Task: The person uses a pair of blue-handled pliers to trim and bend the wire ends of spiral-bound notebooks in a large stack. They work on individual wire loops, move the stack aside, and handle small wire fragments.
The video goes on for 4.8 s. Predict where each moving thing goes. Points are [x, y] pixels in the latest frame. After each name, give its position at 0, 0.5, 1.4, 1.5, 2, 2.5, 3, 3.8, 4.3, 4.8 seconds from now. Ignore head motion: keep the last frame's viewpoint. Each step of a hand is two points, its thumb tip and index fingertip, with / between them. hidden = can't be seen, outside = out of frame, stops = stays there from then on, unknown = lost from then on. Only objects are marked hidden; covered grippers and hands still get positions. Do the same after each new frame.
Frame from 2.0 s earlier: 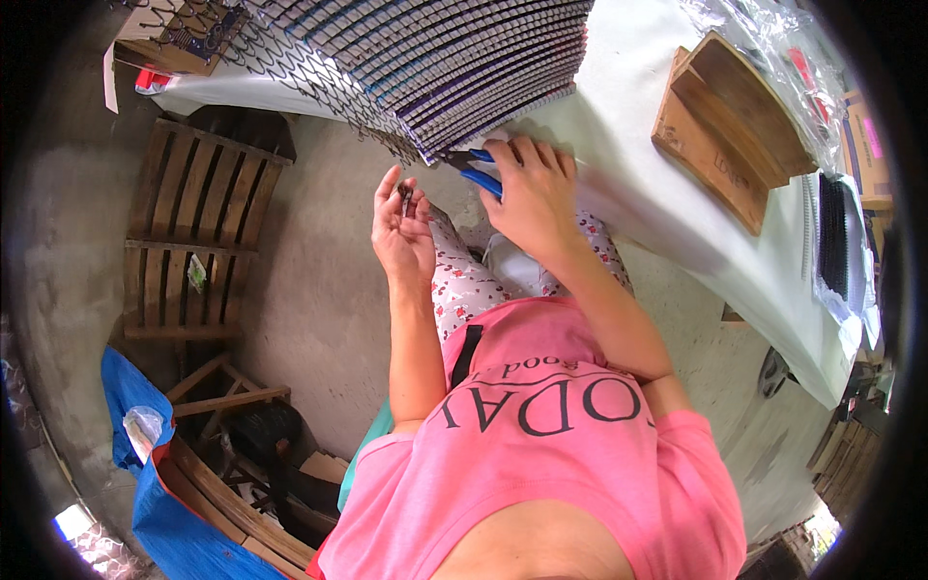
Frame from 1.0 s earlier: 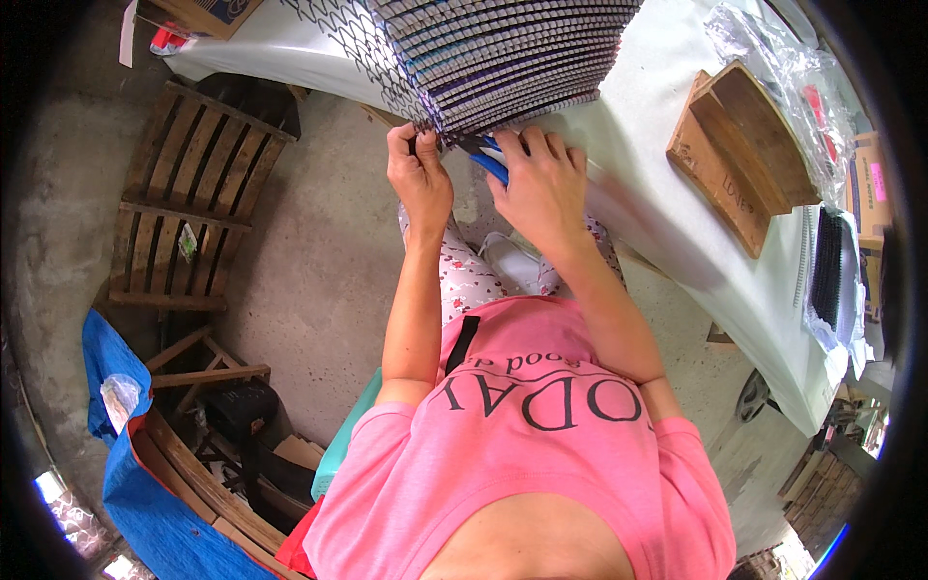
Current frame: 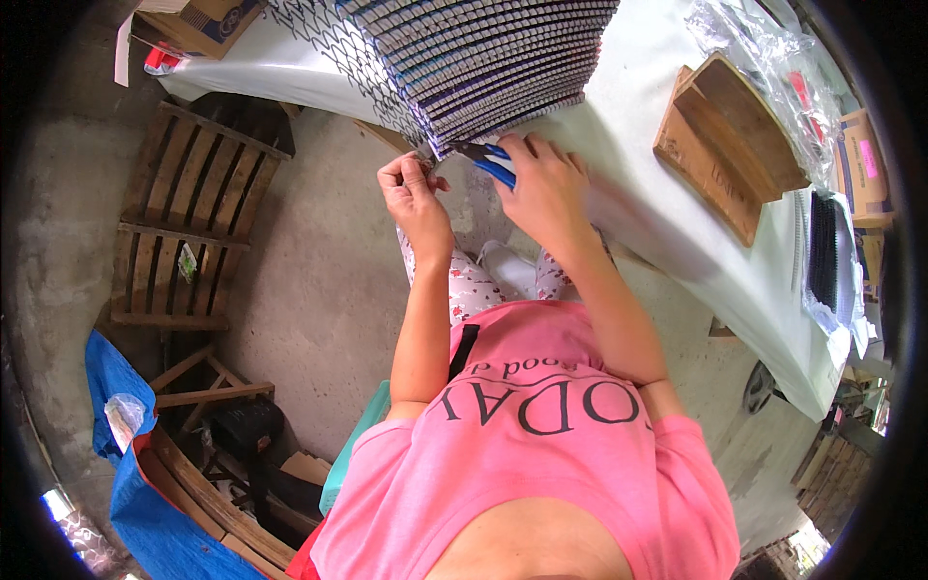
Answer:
blue-handled pliers: [484, 158] [475, 150] [477, 147] [478, 148] [475, 144] [482, 135] [484, 137] [487, 135] [466, 126] [471, 115]
bunch of black wire offcuts: [422, 168] [405, 157] [408, 161] [407, 162] [401, 163] [405, 163] [384, 167] [384, 156] [382, 150] [379, 145]
left hand: [407, 160]/[415, 158] [424, 136]/[422, 132] [425, 140]/[424, 135] [424, 141]/[421, 134] [422, 141]/[420, 131] [423, 141]/[409, 119] [403, 136]/[400, 123] [405, 123]/[399, 115] [404, 119]/[399, 108] [413, 115]/[398, 99]
right hand: [505, 177]/[505, 143] [493, 169]/[498, 140] [494, 171]/[495, 143] [494, 174]/[494, 144] [498, 162]/[497, 133] [501, 155]/[503, 118] [505, 160]/[500, 122] [507, 158]/[498, 119] [484, 144]/[477, 104] [487, 140]/[487, 90]

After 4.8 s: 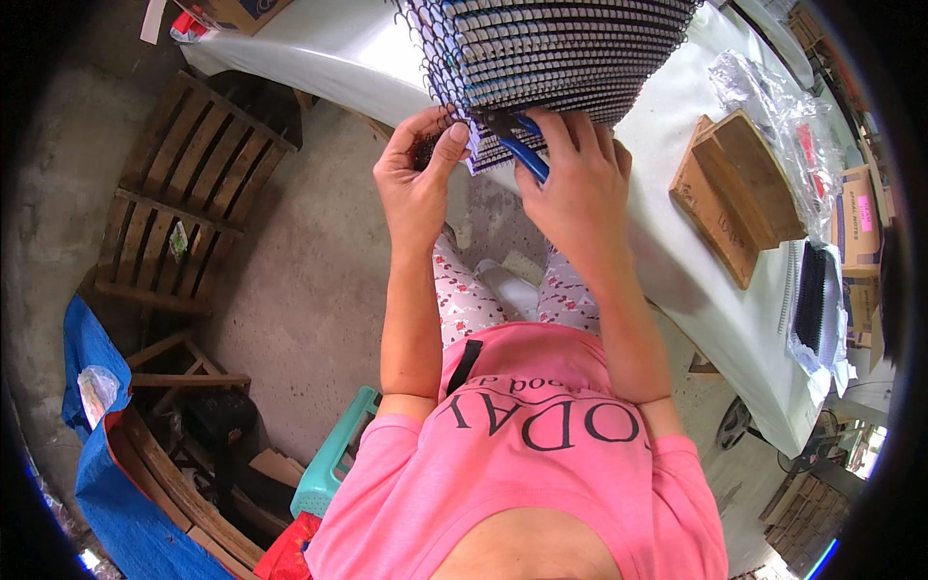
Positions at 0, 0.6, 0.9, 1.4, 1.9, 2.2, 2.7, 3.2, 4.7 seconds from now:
blue-handled pliers: [515, 138] [525, 148] [526, 134] [520, 135] [520, 126] [513, 126] [527, 113] [519, 115] [524, 101]
bunch of black wire offcuts: [422, 151] [416, 151] [427, 151] [423, 144] [418, 140] [418, 133] [412, 138] [412, 131] [410, 123]
left hand: [461, 128]/[447, 109] [446, 122]/[441, 105] [467, 128]/[444, 97] [455, 114]/[448, 102] [455, 113]/[445, 95] [456, 106]/[448, 88] [444, 108]/[430, 81] [446, 100]/[445, 81] [445, 88]/[437, 65]
right hand: [525, 163]/[535, 117] [525, 177]/[536, 137] [533, 159]/[549, 118] [530, 164]/[539, 130] [525, 151]/[543, 106] [518, 148]/[534, 112] [537, 142]/[551, 92] [526, 144]/[542, 96] [534, 129]/[552, 76]

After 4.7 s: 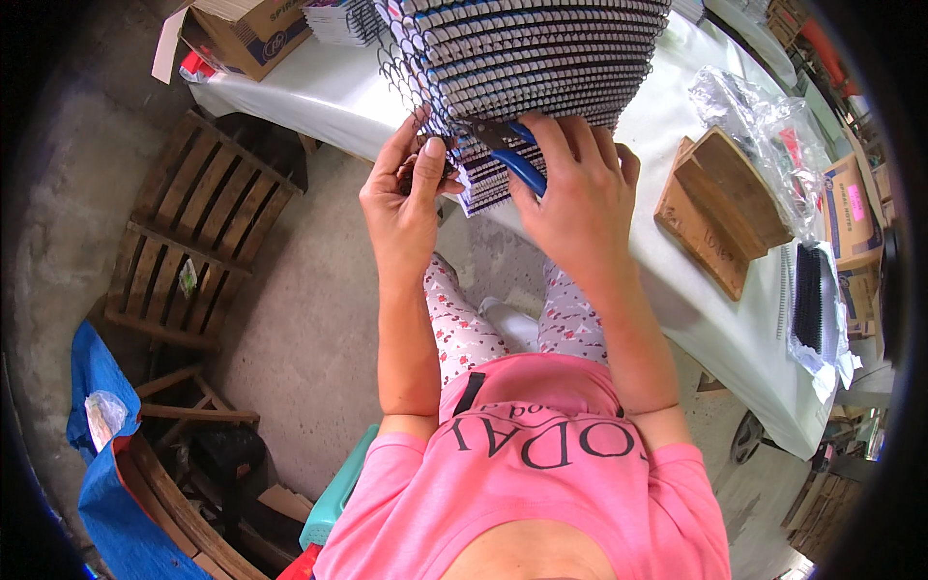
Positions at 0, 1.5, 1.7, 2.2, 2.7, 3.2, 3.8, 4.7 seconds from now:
blue-handled pliers: [508, 146] [717, 356] [714, 335] [538, 189] [516, 144] [515, 146] [521, 141] [508, 135]
bunch of black wire offcuts: [407, 173] [808, 144] hidden hidden hidden hidden hidden hidden
left hand: [437, 139]/[429, 117] [841, 201]/[819, 167] [700, 359]/[707, 354] [450, 129]/[419, 104] [436, 117]/[426, 104] [436, 116]/[420, 101] [430, 123]/[417, 105] [396, 135]/[383, 118]
right hand: [518, 171]/[530, 122] [705, 345]/[719, 330] [698, 333]/[712, 305] [551, 221]/[549, 160] [526, 175]/[532, 115] [523, 176]/[532, 123] [541, 159]/[537, 108] [528, 159]/[518, 114]

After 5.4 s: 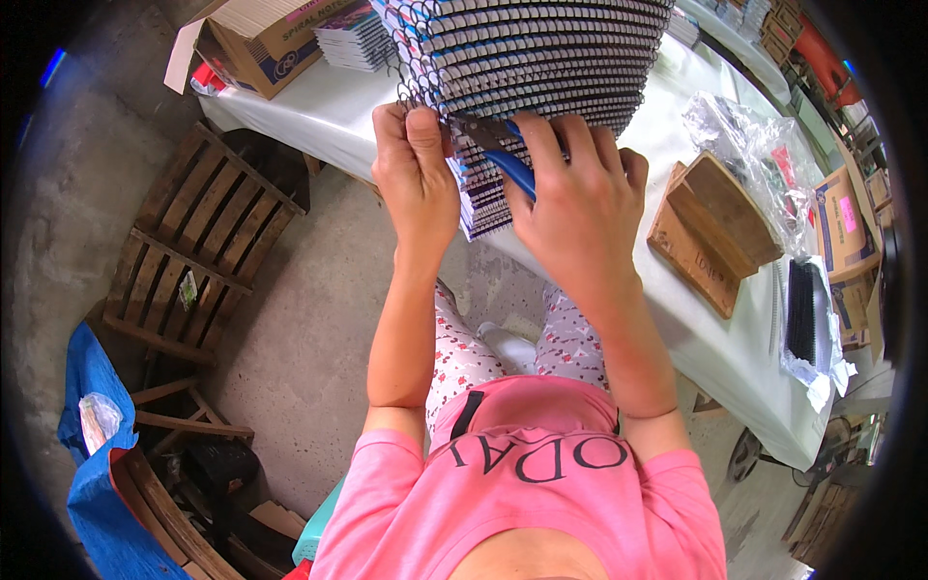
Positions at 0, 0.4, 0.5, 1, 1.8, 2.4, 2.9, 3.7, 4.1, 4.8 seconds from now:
blue-handled pliers: [500, 146] [522, 147] [514, 140] [499, 141] [501, 130] [512, 140] [507, 129] [510, 110] [523, 117] [512, 97]
left hand: [419, 108]/[431, 126] [417, 114]/[424, 124] [418, 117]/[420, 122] [430, 130]/[419, 125] [433, 99]/[425, 94] [424, 102]/[420, 98] [436, 114]/[417, 106] [411, 80]/[419, 71] [424, 80]/[406, 72] [413, 87]/[412, 72]
right hand: [524, 173]/[527, 132] [536, 172]/[540, 127] [527, 169]/[535, 121] [504, 166]/[517, 128] [503, 161]/[522, 111] [523, 165]/[530, 114] [515, 160]/[523, 107] [520, 144]/[533, 87] [535, 152]/[534, 98] [529, 132]/[537, 74]

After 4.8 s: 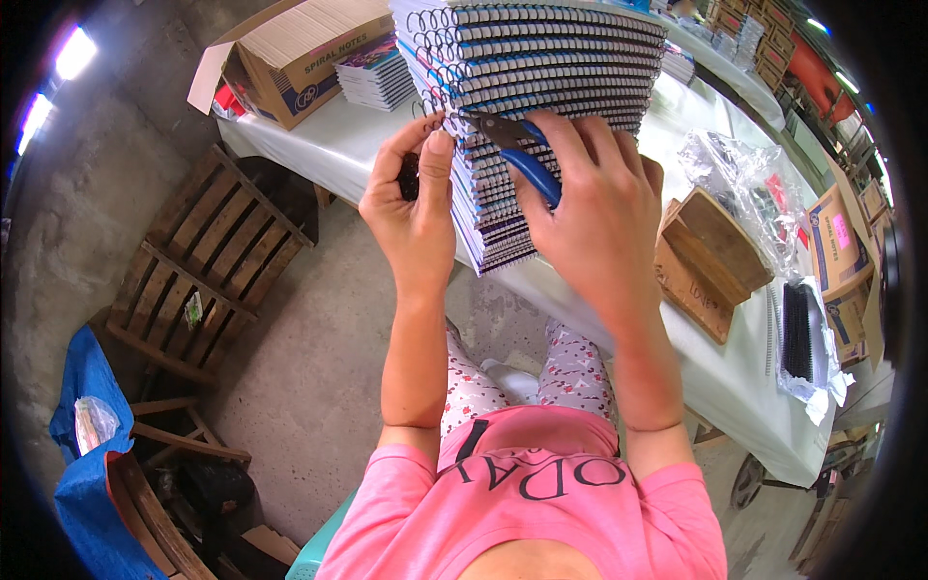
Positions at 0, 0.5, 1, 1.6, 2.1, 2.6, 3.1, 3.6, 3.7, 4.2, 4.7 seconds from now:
blue-handled pliers: [521, 145] [536, 142] [507, 128] [533, 116] [526, 130] [539, 104] [533, 106] [533, 85] [526, 85] [542, 82] [531, 70]
bunch of black wire offcuts: [409, 175] [401, 166] [393, 138] [398, 141] [404, 148] [401, 125] [397, 106] [391, 99] [394, 100] [398, 121] [365, 86]
left hand: [436, 134]/[434, 120] [375, 142]/[402, 125] [415, 98]/[424, 80] [427, 97]/[433, 83] [419, 104]/[428, 90] [362, 89]/[393, 72] [444, 64]/[426, 49] [433, 61]/[437, 50] [432, 60]/[439, 52] [370, 86]/[399, 62] [405, 36]/[415, 35]
right hand: [534, 176]/[542, 125] [540, 167]/[552, 116] [520, 162]/[535, 112] [546, 148]/[555, 97] [532, 155]/[545, 110] [546, 130]/[563, 78] [548, 135]/[554, 90] [538, 118]/[558, 65] [537, 118]/[555, 68] [544, 112]/[555, 61] [538, 101]/[558, 50]

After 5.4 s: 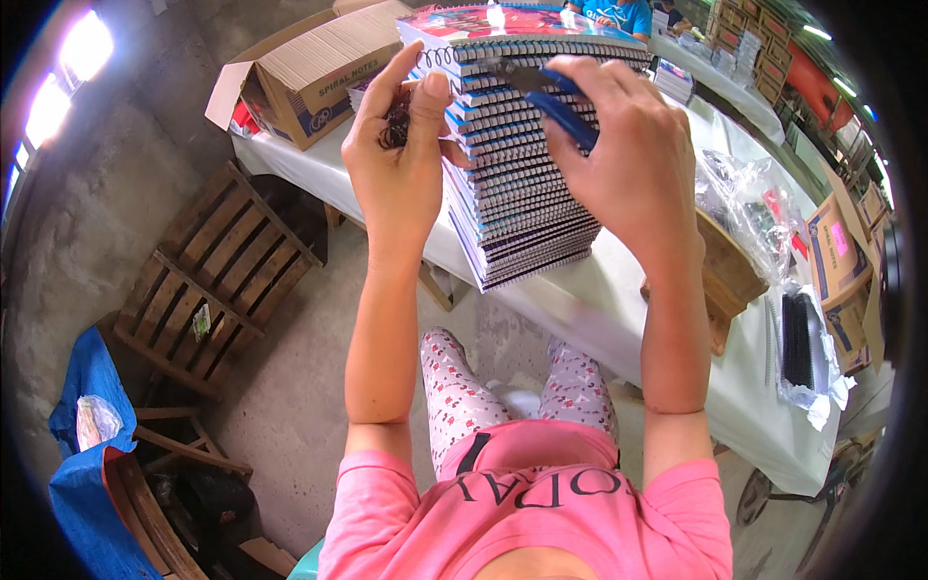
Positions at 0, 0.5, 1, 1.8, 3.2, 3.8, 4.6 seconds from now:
blue-handled pliers: [547, 90] [532, 85] [529, 93] [655, 417] [503, 312] [505, 310] [501, 304]
bunch of black wire offcuts: [396, 123] [392, 117] [386, 118] [767, 196] hidden hidden hidden
left hand: [441, 72]/[428, 54] [434, 61]/[445, 55] [428, 61]/[434, 58] [779, 188]/[774, 191] [470, 285]/[476, 292] [466, 282]/[473, 290] [466, 278]/[471, 286]
right hand: [564, 120]/[563, 71] [540, 113]/[550, 64] [557, 116]/[545, 72] [638, 423]/[646, 397] [503, 332]/[501, 301] [501, 328]/[506, 296] [498, 316]/[505, 288]

